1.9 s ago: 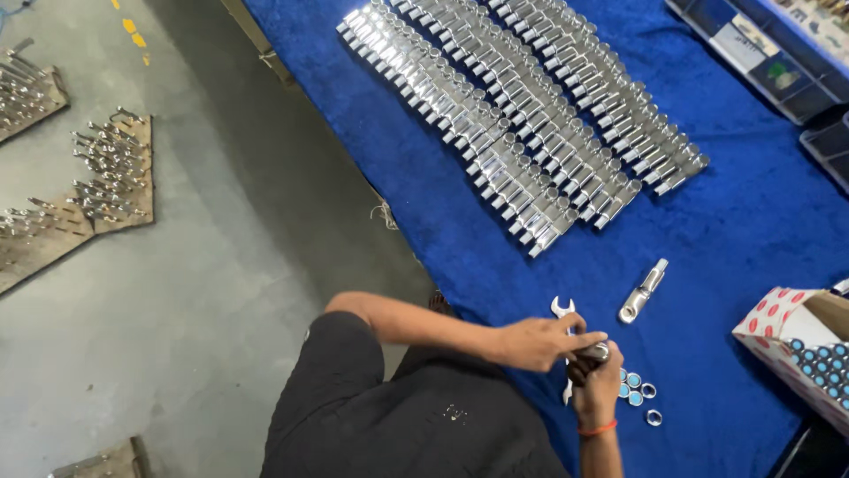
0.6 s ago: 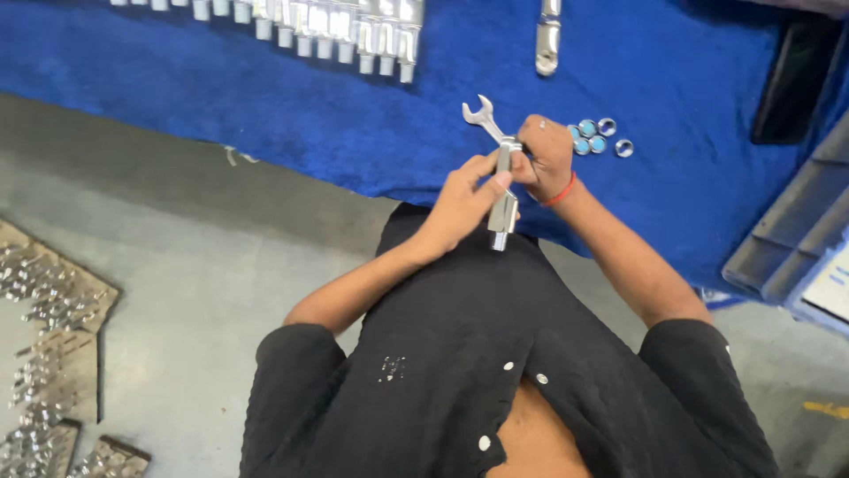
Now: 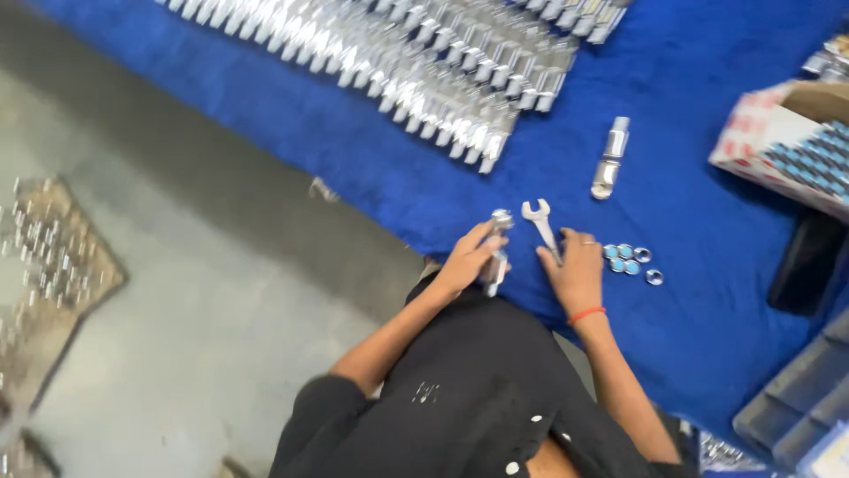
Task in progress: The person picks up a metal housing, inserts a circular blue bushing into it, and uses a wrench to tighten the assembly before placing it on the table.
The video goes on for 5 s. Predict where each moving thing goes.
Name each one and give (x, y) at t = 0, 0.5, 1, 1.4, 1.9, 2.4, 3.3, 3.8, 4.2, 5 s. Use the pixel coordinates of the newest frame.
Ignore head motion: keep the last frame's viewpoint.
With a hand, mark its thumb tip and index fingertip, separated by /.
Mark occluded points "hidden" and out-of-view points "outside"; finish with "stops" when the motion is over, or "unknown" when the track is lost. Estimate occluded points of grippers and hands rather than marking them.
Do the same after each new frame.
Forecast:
silver open-ended wrench: (553, 247) (661, 275) (580, 269) (583, 266) (542, 252) (641, 275) (542, 255) (637, 262) (539, 232) (606, 247)
chrome metal housing: (496, 252) (511, 243) (529, 254) (534, 252) (529, 231) (540, 256) (521, 238) (537, 257) (508, 229) (530, 254)
left hand: (501, 242)/(506, 226) (518, 259)/(523, 241) (528, 275)/(546, 240) (543, 274)/(551, 242) (543, 245)/(541, 223) (543, 277)/(533, 254) (541, 252)/(528, 236) (538, 282)/(521, 255) (524, 244)/(515, 231) (531, 271)/(521, 251)
right hand: (545, 247)/(559, 232) (636, 283)/(622, 274) (579, 270)/(574, 276) (570, 263)/(577, 266) (544, 261)/(532, 266) (583, 279)/(592, 269) (543, 262)/(531, 265) (571, 272)/(597, 275) (540, 232)/(534, 231) (554, 264)/(570, 261)

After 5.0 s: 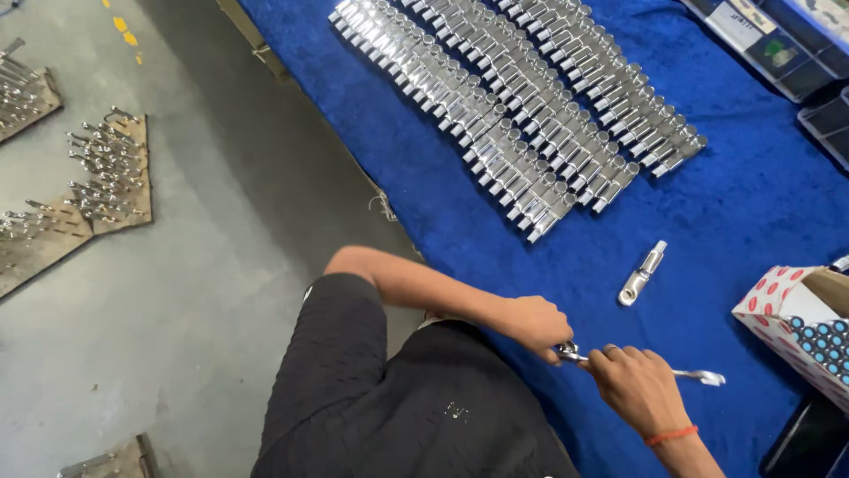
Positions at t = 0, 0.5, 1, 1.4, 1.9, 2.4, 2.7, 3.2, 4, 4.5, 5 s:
silver open-ended wrench: (639, 366) (606, 388) (628, 382) (684, 392) (681, 375) (657, 392) (644, 402) (657, 397) (643, 389) (670, 435) (623, 385)
chrome metal housing: (560, 349) (537, 360) (575, 335) (581, 349) (584, 354) (593, 334) (586, 338) (596, 359) (597, 351) (574, 328) (573, 349)
left hand: (557, 365)/(551, 344) (540, 377)/(530, 356) (586, 358)/(574, 339) (578, 368)/(568, 342) (576, 374)/(566, 342) (595, 348)/(590, 333) (595, 367)/(585, 338) (602, 385)/(597, 361) (604, 370)/(598, 353) (586, 354)/(573, 335) (584, 375)/(577, 349)
right hand: (585, 364)/(600, 368) (561, 378)/(572, 380) (602, 370)/(605, 368) (619, 381)/(642, 387) (610, 373)/(641, 383) (583, 356)/(567, 361) (602, 383)/(607, 384) (619, 389)/(630, 391) (611, 376)/(610, 384) (659, 431)/(634, 426) (597, 370)/(597, 378)

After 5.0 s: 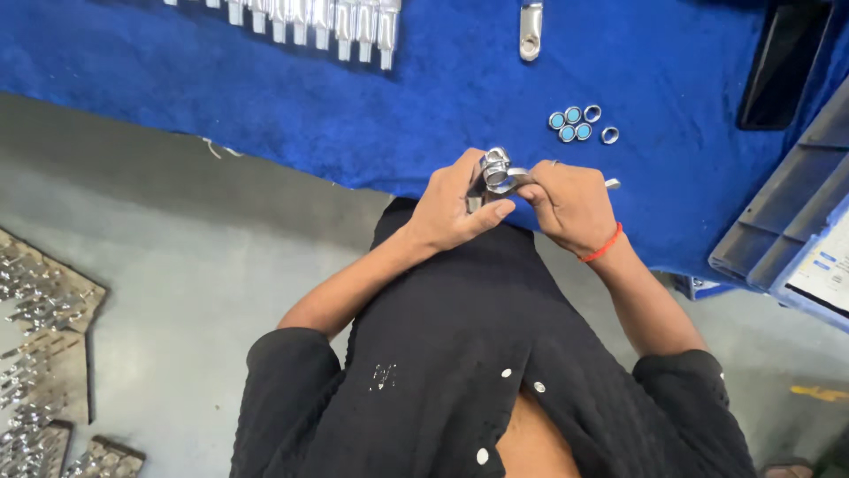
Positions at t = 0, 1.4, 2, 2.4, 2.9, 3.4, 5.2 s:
silver open-ended wrench: (554, 182) (484, 171) stops
chrome metal housing: (486, 179) outside hidden hidden hidden hidden hidden
chrome metal housing: (531, 27) (531, 27) (531, 27) (497, 24) (445, 201) (440, 226) (521, 179)
left hand: (508, 204)/(491, 172) (449, 114)/(446, 79) (422, 143)/(425, 124) (439, 123)/(440, 93) (451, 187)/(457, 182) (462, 203)/(465, 209) (497, 179)/(495, 175)
right hand: (521, 184)/(529, 186) outside outside (482, 73)/(490, 55) outside (621, 144)/(628, 137) (663, 94)/(671, 81)

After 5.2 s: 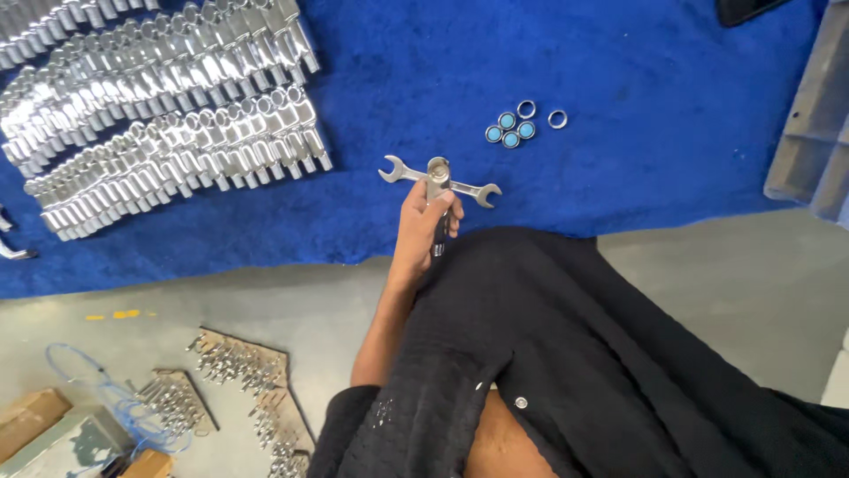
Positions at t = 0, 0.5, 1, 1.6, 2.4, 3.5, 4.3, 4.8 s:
chrome metal housing: (438, 204) (432, 211) (437, 222) (432, 145) (432, 167) (423, 167) (439, 167) (465, 170)
round blue bushing with chrome rim: hidden hidden hidden hidden hidden (440, 138) (435, 135) (448, 153)
left hand: (451, 192)/(452, 187) (442, 198)/(443, 193) (441, 215)/(445, 209) (434, 147)/(435, 141) (440, 167)/(442, 162) (404, 163)/(423, 155) (420, 173)/(404, 135) (443, 166)/(445, 129)

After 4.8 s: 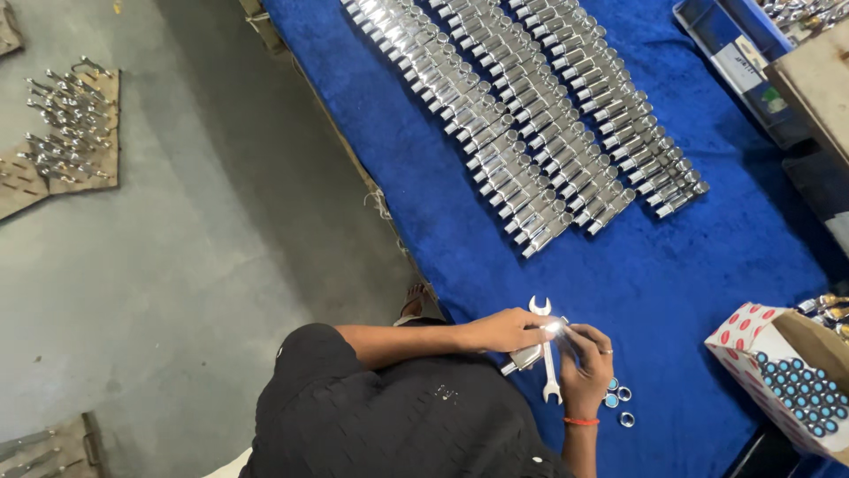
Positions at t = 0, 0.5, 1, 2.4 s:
chrome metal housing: (535, 348) (549, 358) stops
left hand: (550, 335)/(562, 321) (563, 352)/(568, 323) (558, 361)/(565, 345) (564, 363)/(572, 335)
right hand: (561, 338)/(568, 329) (576, 336)/(574, 343) (573, 333)/(566, 346) (590, 329)/(576, 344)

